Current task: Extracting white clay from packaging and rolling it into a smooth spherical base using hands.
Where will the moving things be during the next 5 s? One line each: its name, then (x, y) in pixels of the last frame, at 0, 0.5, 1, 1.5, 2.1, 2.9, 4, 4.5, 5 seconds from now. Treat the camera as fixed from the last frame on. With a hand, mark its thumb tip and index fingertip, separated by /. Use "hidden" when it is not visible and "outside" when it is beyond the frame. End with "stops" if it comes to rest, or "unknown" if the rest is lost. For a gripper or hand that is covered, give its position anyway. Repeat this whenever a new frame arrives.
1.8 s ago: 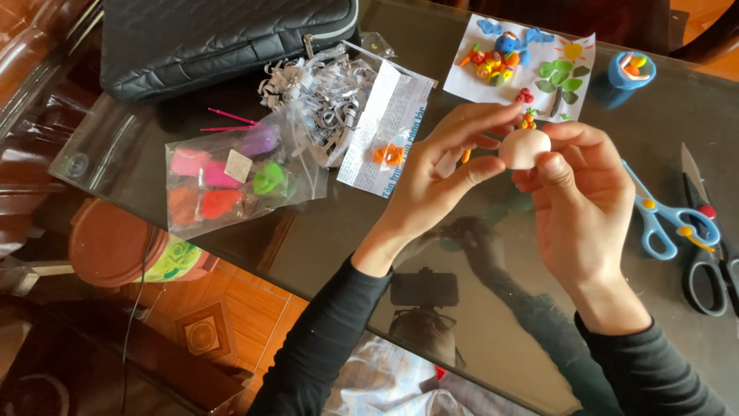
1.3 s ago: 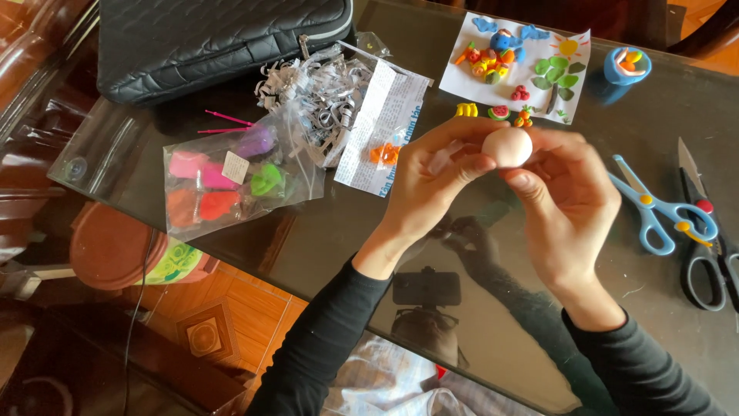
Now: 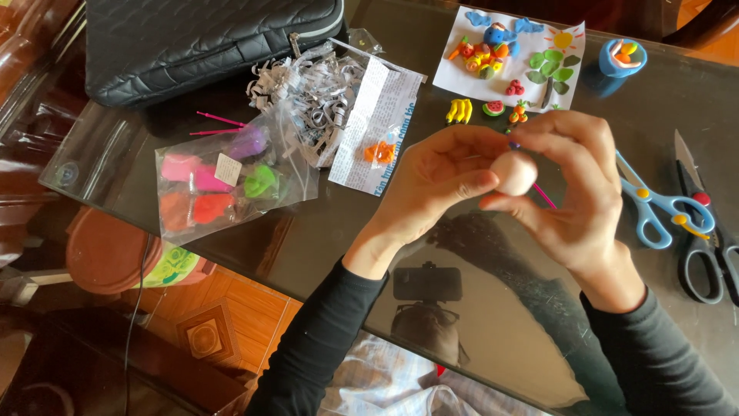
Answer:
white clay ball: (514, 172) (513, 184) (520, 178) (520, 173) (511, 163) (502, 171) (502, 186) (506, 201) (501, 170)
left hand: (491, 178)/(499, 140) (490, 181)/(517, 168) (500, 189)/(532, 175) (509, 194)/(520, 157) (513, 170)/(514, 138) (512, 175)/(517, 143) (521, 192)/(526, 168) (519, 218)/(531, 192) (517, 186)/(518, 151)
right hand: (492, 194)/(517, 148) (484, 212)/(503, 158) (498, 201)/(519, 153) (501, 211)/(535, 117) (512, 169)/(499, 150) (492, 178)/(494, 184) (492, 192)/(484, 196) (501, 217)/(487, 217) (495, 173)/(490, 176)

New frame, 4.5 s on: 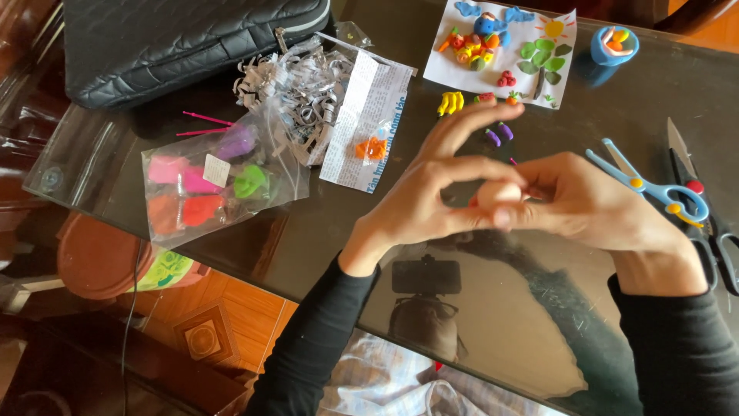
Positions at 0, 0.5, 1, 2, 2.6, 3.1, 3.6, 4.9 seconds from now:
white clay ball: (499, 198) (494, 166) (492, 167) (485, 163) (493, 164) (494, 159) (497, 169) (491, 158)
left hand: (512, 214)/(524, 188) (510, 181)/(510, 145) (510, 179)/(504, 144) (504, 174)/(500, 145) (506, 175)/(500, 141) (513, 176)/(502, 137) (512, 182)/(504, 148) (500, 168)/(488, 140)
right hand: (494, 214)/(480, 214) (488, 169)/(482, 171) (492, 162)/(479, 163) (498, 152)/(479, 171) (517, 162)/(495, 183) (505, 149)/(511, 183) (499, 163)/(488, 177) (532, 139)/(497, 183)

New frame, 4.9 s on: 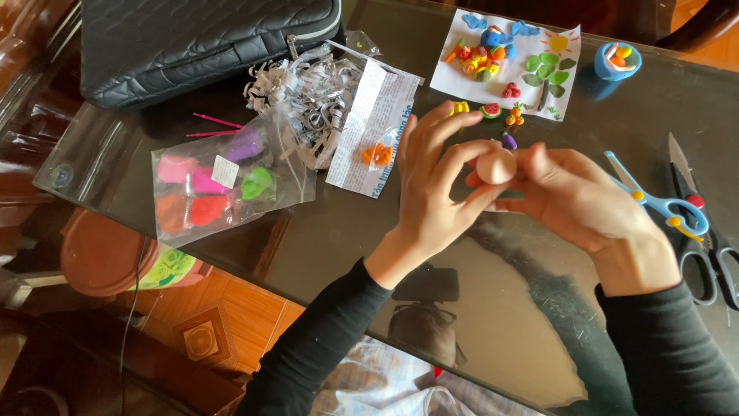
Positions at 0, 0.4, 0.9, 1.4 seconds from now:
white clay ball: (497, 166) (498, 169) (500, 173) (486, 148)
left hand: (506, 177)/(494, 149) (515, 182)/(503, 148) (509, 180)/(506, 149) (483, 158)/(497, 141)
right hand: (537, 149)/(502, 191) (523, 163)/(504, 187) (509, 177)/(504, 191) (539, 133)/(489, 174)

